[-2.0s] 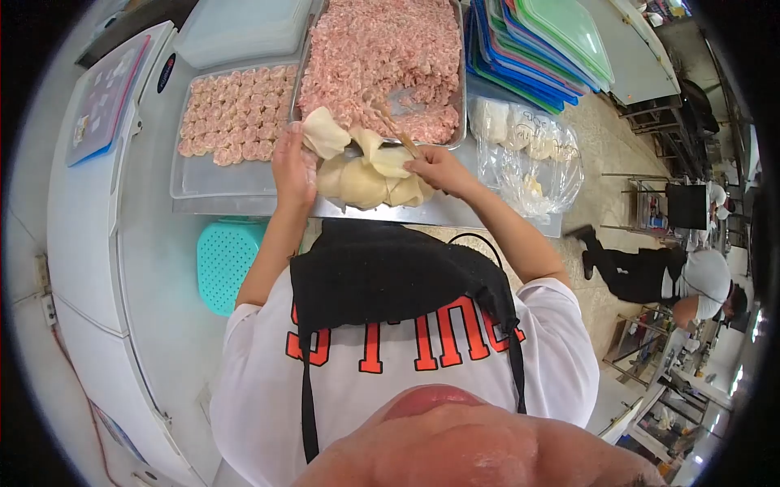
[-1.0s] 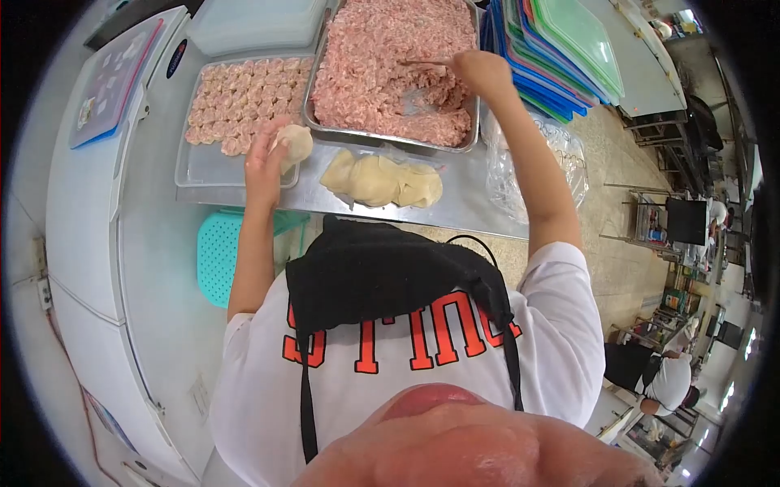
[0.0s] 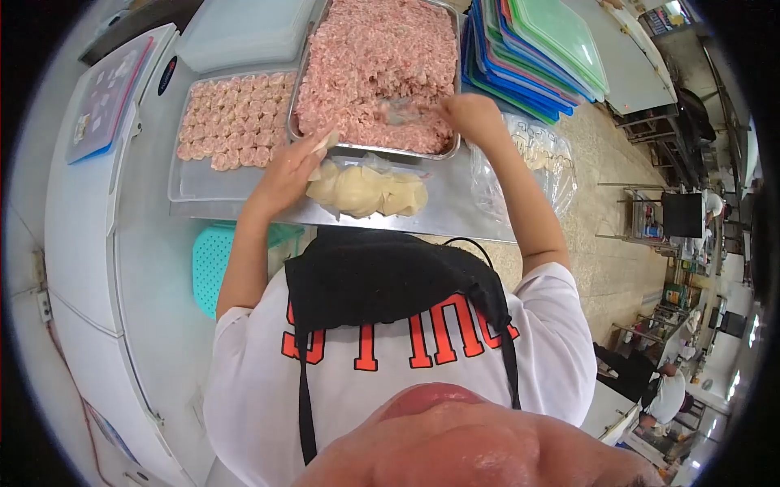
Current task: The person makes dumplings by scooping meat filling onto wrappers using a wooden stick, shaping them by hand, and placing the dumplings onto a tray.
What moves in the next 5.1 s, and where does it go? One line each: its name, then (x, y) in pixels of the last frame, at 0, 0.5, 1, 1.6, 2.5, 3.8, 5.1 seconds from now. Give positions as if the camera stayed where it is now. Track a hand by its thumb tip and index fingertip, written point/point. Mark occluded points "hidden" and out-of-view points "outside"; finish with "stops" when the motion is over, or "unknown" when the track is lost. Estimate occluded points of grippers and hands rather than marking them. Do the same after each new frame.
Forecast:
wooden stick: (427, 107) (393, 129) (406, 114) (388, 102) (429, 115) (386, 116) (431, 131)
round dumpling wrapper: (324, 144) (321, 146) (334, 124) (359, 91) (364, 104) (360, 111) (368, 106)
left hand: (320, 147)/(327, 122) (310, 134)/(318, 124) (317, 108)/(330, 102) (330, 70)/(351, 67) (334, 78)/(368, 79) (326, 71)/(361, 70) (380, 119)/(365, 91)
right hand: (437, 111)/(450, 116) (402, 129)/(413, 134) (422, 116)/(420, 122) (424, 125)/(423, 111) (461, 135)/(462, 131) (438, 137)/(432, 118) (469, 143)/(467, 135)

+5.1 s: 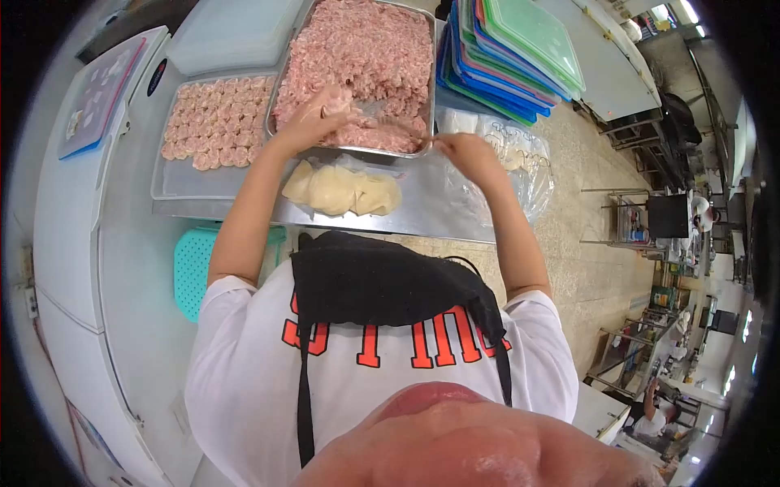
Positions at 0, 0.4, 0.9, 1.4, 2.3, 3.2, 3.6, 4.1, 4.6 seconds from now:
wooden stick: (402, 129) (397, 120) (416, 99) (377, 126) (301, 106) (397, 93) (411, 118) (389, 123) (361, 117)
round dumpling wrapper: (339, 103) (356, 111) (357, 112) (343, 110) (176, 168) (190, 165) stops
round dumpling wrapper: hidden hidden hidden hidden hidden hidden (371, 190) (337, 153) (340, 159)
left hand: (350, 115)/(338, 90) (368, 129)/(366, 105) (380, 120)/(372, 92) (355, 128)/(351, 100) (181, 172)/(171, 149) (337, 175)/(342, 156) (376, 192)/(381, 174) (333, 148)/(336, 146) (331, 147)/(339, 153)
right hand: (440, 140)/(438, 133) (441, 134)/(434, 123) (457, 122)/(452, 111) (429, 138)/(424, 122) (329, 133)/(330, 128) (421, 127)/(414, 128) (441, 120)/(447, 121) (415, 120)/(416, 122) (381, 120)/(387, 125)

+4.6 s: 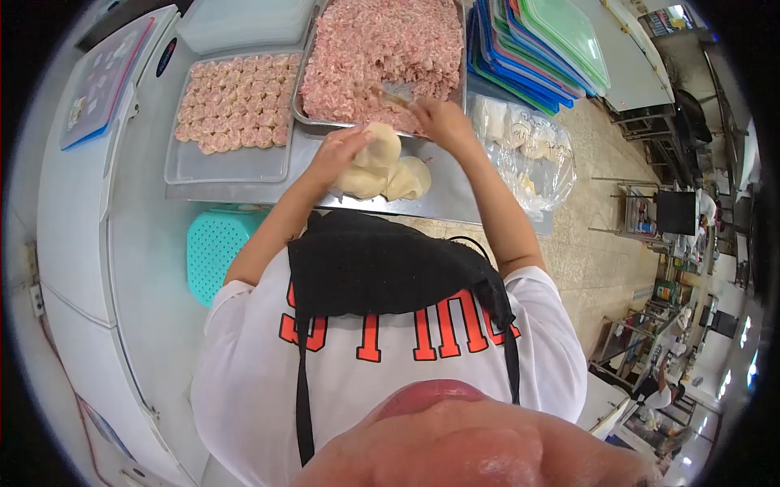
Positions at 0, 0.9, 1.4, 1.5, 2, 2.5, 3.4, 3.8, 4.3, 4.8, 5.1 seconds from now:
wooden stick: (396, 100) (397, 102) (425, 84) (423, 82) (422, 103) (449, 124) (410, 83) (412, 83) (434, 87) (417, 86) (464, 94)
round dumpling wrapper: (379, 144) (395, 143) (383, 107) (374, 102) (382, 105) (356, 96) (376, 86) (374, 84) (369, 84) (379, 78) (406, 81)
round dumpling wrapper: hidden hidden (387, 127) (395, 138) (392, 133) (433, 132) (411, 135) stops
left hand: (371, 131)/(377, 136) (393, 143)/(395, 132) (384, 105)/(392, 97) (370, 94)/(383, 86) (373, 96)/(391, 85) (349, 88)/(352, 76) (350, 58)/(375, 58) (345, 47)/(375, 47) (345, 57)/(377, 55) (348, 43)/(381, 45) (427, 90)/(413, 47)
right hand: (417, 104)/(422, 109) (413, 109)/(418, 110) (434, 93)/(429, 95) (424, 95)/(419, 91) (419, 120)/(412, 102) (450, 136)/(452, 126) (447, 106)/(444, 97) (452, 102)/(448, 92) (470, 116)/(467, 106) (465, 104)/(461, 94) (498, 110)/(489, 104)

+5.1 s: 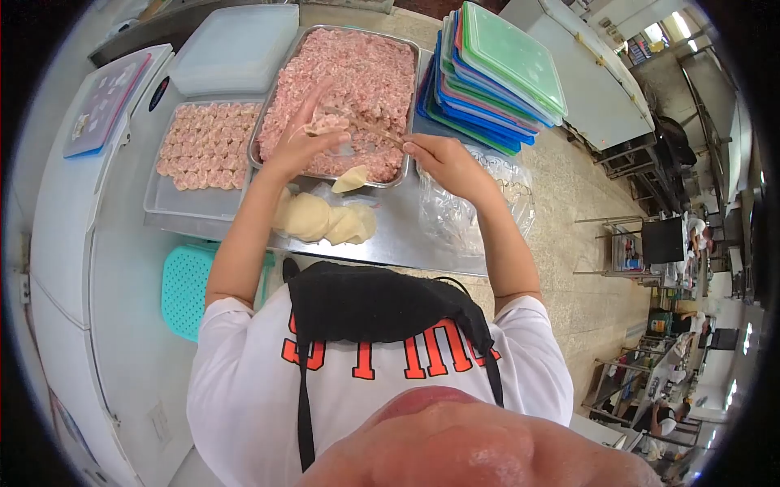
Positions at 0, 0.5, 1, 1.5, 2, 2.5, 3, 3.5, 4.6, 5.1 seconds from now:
wooden stick: (379, 133) (362, 132) (383, 144) (368, 138) (376, 100) (351, 141) (307, 123) (358, 102) (327, 147) (317, 127)
round dumpling wrapper: (327, 125) (326, 129) (328, 126) (323, 131) (333, 130) (319, 130) (293, 122) (292, 114) (302, 134) (280, 125)
left hand: (344, 132)/(337, 94) (344, 139)/(341, 127) (345, 138)/(343, 112) (342, 143)/(327, 130) (351, 143)/(323, 89) (339, 145)/(340, 115) (312, 123)/(310, 116) (305, 135)/(301, 81) (313, 153)/(317, 137) (293, 137)/(286, 113)
right hand: (412, 145)/(408, 141) (403, 152)/(400, 143) (410, 157)/(406, 147) (399, 153)/(396, 146) (410, 130)/(409, 117) (383, 156)/(378, 150) (357, 140)/(353, 124) (387, 133)/(392, 125) (364, 153)/(365, 147) (348, 142)/(352, 129)

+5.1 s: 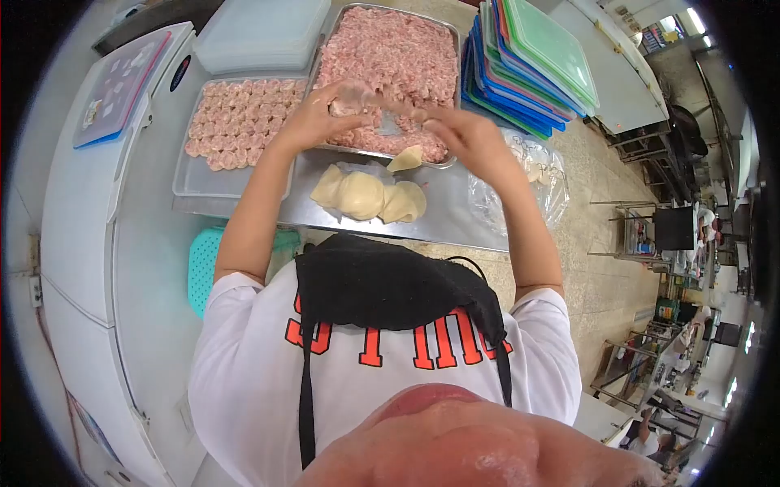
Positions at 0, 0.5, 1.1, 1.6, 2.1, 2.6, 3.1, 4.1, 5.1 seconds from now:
wooden stick: (396, 107) (385, 115) (381, 114) (451, 121) (463, 112) (418, 124) (425, 124) (380, 88) (366, 106)
round dumpling wrapper: (349, 102) (209, 135) (202, 159) stops
round dumpling wrapper: (406, 159) (406, 159) (406, 159) (406, 159) (405, 145) (309, 127) (294, 126) (272, 149) (354, 94)
left hand: (362, 116)/(350, 91) (222, 144)/(213, 128) (206, 157)/(183, 132) (311, 133)/(306, 110) (404, 143)/(400, 138) (298, 114)/(302, 103) (289, 129)/(297, 120) (257, 136)/(263, 128) (318, 68)/(347, 65)
right hand: (431, 125)/(430, 113) (419, 135)/(416, 130) (411, 138)/(407, 136) (471, 148)/(464, 140) (482, 115)/(488, 121) (452, 122)/(454, 125) (447, 126)/(452, 130) (394, 91)/(399, 93) (387, 121)/(386, 114)

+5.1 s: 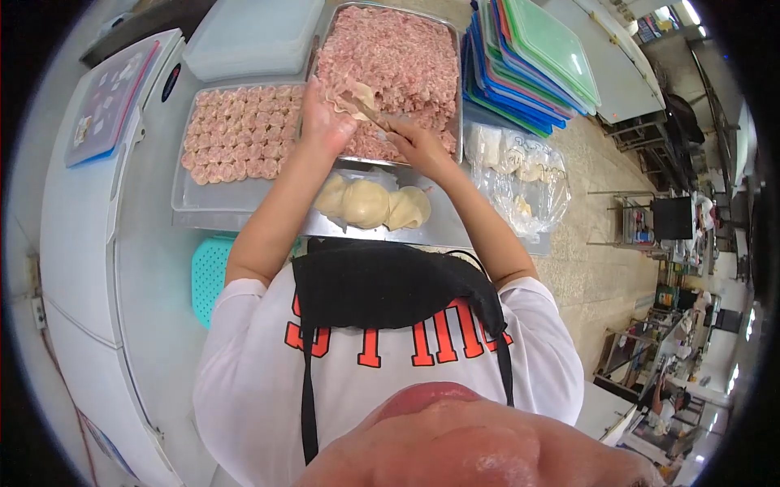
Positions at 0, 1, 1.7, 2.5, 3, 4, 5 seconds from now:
wooden stick: (369, 114) (406, 124) (444, 133) (432, 149) (418, 137) (409, 136) (433, 145)
round dumpling wrapper: (355, 101) (380, 110) (388, 114) (379, 121) (381, 123) (373, 117) (183, 183)
left hand: (317, 77)/(348, 72) (352, 85)/(385, 86) (401, 111)/(396, 71) (389, 135)/(385, 117) (396, 143)/(396, 119) (389, 139)/(380, 101) (187, 179)/(168, 165)
right hand: (391, 130)/(389, 122) (445, 146)/(439, 132) (470, 146)/(460, 134) (463, 160)/(463, 155) (453, 163)/(447, 150) (455, 156)/(454, 140) (429, 142)/(423, 145)

